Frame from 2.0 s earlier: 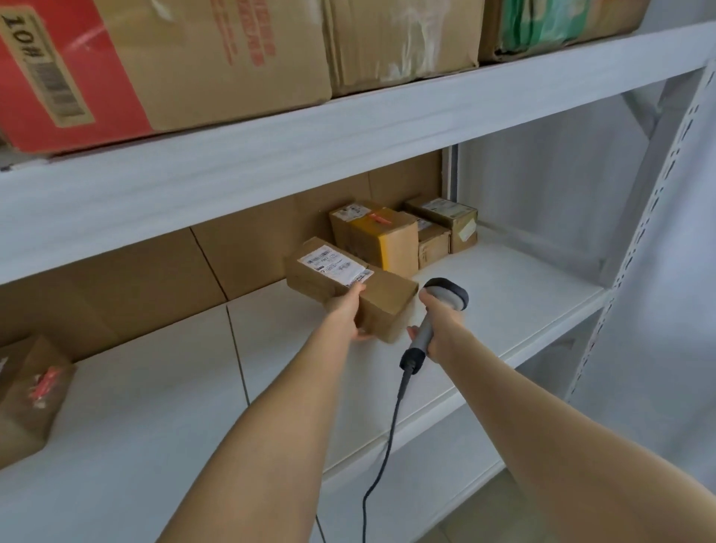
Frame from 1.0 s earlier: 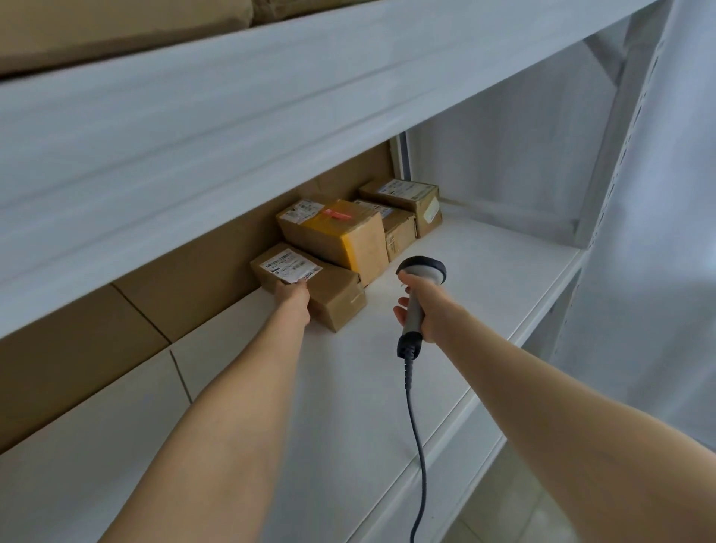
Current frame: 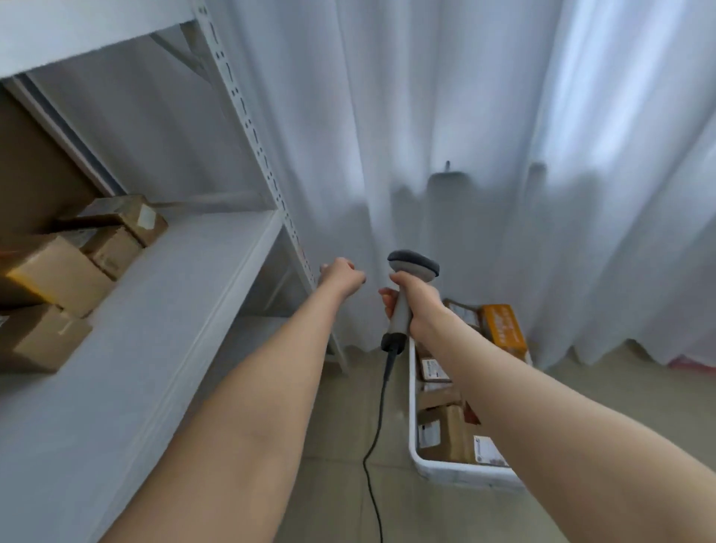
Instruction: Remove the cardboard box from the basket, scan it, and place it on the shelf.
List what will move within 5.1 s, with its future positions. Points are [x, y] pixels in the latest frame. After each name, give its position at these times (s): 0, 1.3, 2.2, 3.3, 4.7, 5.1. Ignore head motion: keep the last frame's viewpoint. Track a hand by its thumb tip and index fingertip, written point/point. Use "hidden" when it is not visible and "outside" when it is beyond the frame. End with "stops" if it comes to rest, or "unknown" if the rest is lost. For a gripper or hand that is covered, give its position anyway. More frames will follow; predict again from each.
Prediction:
corded barcode scanner: [407, 291] [557, 317] [531, 328] [584, 260] [610, 272] [617, 282]
orange printed box: [503, 330] [503, 330] [506, 333] [510, 251] [504, 251] [495, 260]
left hand: [361, 278]/[358, 274] [519, 321]/[503, 316] [514, 331]/[489, 327] [529, 253]/[512, 266] [543, 277]/[520, 291] [533, 309]/[491, 293]
right hand: [388, 280]/[388, 284] [542, 310]/[544, 316] [524, 331]/[523, 329] [566, 267]/[558, 254] [587, 269]/[566, 262] [586, 274]/[587, 277]

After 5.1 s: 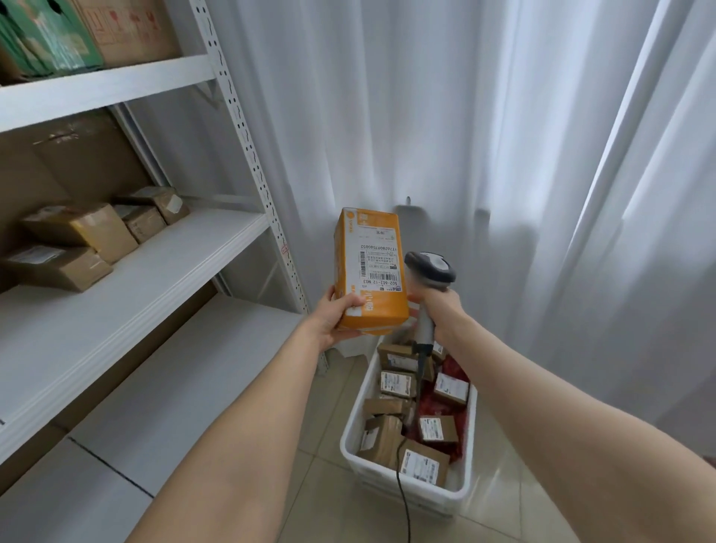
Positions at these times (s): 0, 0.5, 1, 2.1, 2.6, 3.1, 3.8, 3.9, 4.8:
corded barcode scanner: [427, 293] [425, 301] [418, 295] [341, 284] [218, 303] [150, 279] [70, 261] [57, 269] [24, 274]
orange printed box: [370, 269] [363, 270] [349, 265] [257, 314] [116, 322] [42, 280] outside outside outside
left hand: [366, 302]/[353, 289] [366, 304]/[344, 286] [352, 298]/[331, 283] [191, 302]/[206, 325] outside/[20, 330] [3, 276]/[36, 299] outside outside [11, 300]/outside
right hand: [404, 283]/[409, 287] [404, 300]/[405, 299] [396, 295]/[396, 293] [321, 260]/[318, 274] [188, 278]/[210, 292] [118, 262]/[141, 272] [28, 249]/[64, 267] [13, 256]/[52, 271] outside/[18, 271]

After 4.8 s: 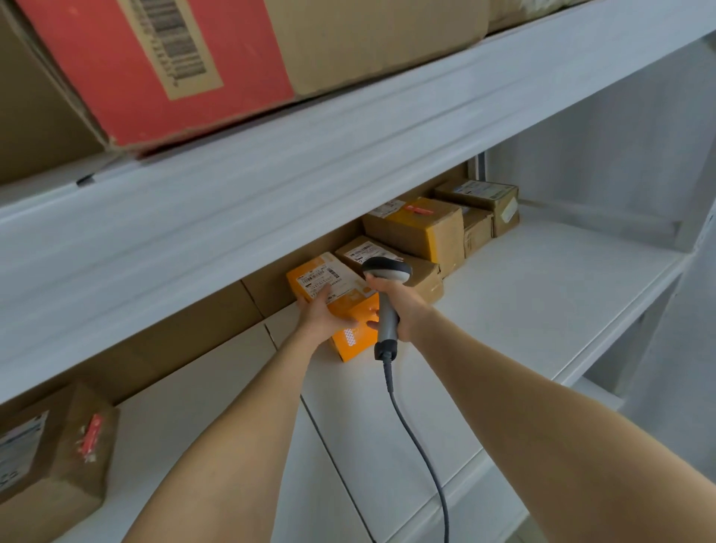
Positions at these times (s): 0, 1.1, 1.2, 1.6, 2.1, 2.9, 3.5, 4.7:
corded barcode scanner: [387, 297] [563, 324] [660, 361] outside hidden outside outside outside
left hand: [360, 318]/[325, 285] [487, 283]/[477, 269] [556, 304]/[545, 285] outside outside outside outside outside
right hand: [363, 279]/[377, 288] [534, 294]/[532, 305] [624, 321]/[617, 335] outside outside outside outside outside

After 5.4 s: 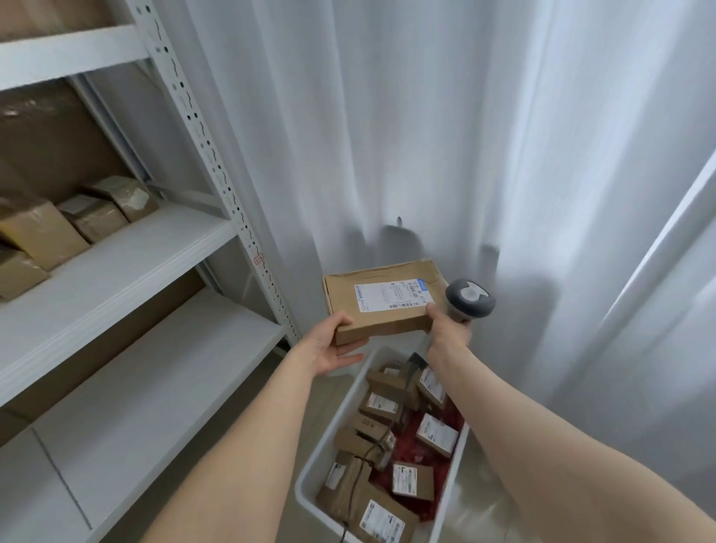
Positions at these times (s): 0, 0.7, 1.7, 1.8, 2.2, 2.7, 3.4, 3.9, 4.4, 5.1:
corded barcode scanner: [464, 308] [447, 295] [417, 304] [416, 302] [401, 299] [336, 305] [100, 380] outside outside outside
wide flat cardboard box: [384, 300] [373, 326] [368, 302] [367, 301] [351, 296] [260, 292] outside outside outside outside
left hand: [356, 324]/[357, 324] [355, 310]/[346, 308] [339, 304]/[341, 302] [337, 305]/[337, 302] [321, 301]/[321, 298] [221, 300]/[228, 305] outside outside outside outside
right hand: [425, 306]/[443, 309] [422, 303]/[431, 295] [396, 307]/[395, 309] [395, 308]/[394, 309] [379, 303]/[379, 303] [312, 308]/[326, 304] [59, 391]/[82, 386] outside outside outside

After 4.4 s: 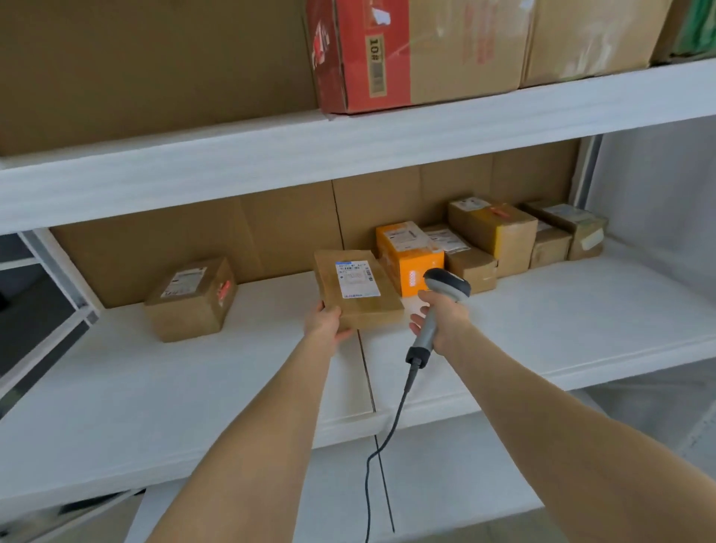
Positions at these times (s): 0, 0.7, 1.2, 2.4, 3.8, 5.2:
corded barcode scanner: [435, 307] [431, 295] [434, 293] outside outside outside
wide flat cardboard box: [357, 288] [343, 255] [323, 252] hidden hidden hidden
left hand: [339, 308]/[333, 299] [344, 290]/[341, 279] [356, 292]/[349, 292] outside outside outside
right hand: [413, 297]/[419, 300] [409, 281]/[420, 289] [414, 279]/[424, 288] outside outside outside

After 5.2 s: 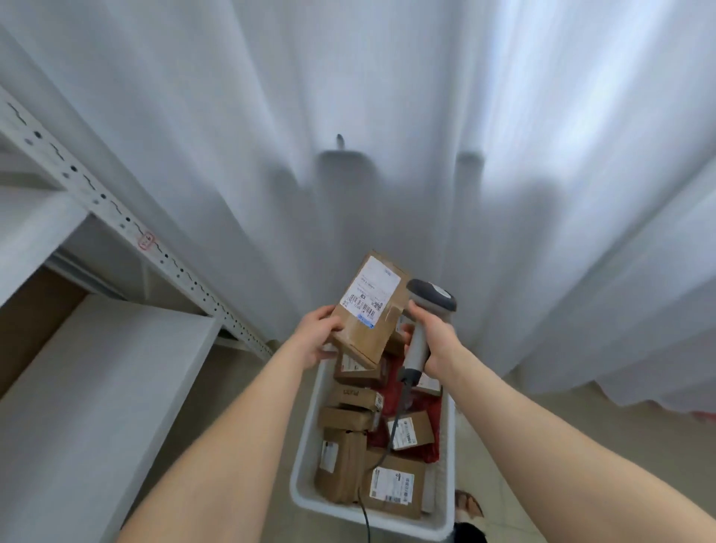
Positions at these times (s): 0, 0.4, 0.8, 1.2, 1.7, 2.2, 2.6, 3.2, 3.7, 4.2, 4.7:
corded barcode scanner: [423, 322] [450, 309] [480, 408] [514, 438] [449, 530] outside outside outside outside hidden hidden
narrow flat cardboard box: [370, 307] [363, 342] [396, 467] [388, 460] [289, 403] [289, 384] [300, 386] [149, 417] outside hidden hidden
left hand: [341, 328]/[345, 309] [338, 304]/[328, 287] [423, 373]/[431, 350] [389, 528]/[305, 407] [269, 452]/[247, 417] [263, 429]/[254, 398] [265, 432]/[261, 401] [99, 481]/[117, 446] outside unknown
right hand: [404, 303]/[405, 313] [422, 315]/[436, 302] [428, 430]/[435, 394] [444, 456]/[455, 408] [383, 539]/[390, 509] outside outside outside outside unknown

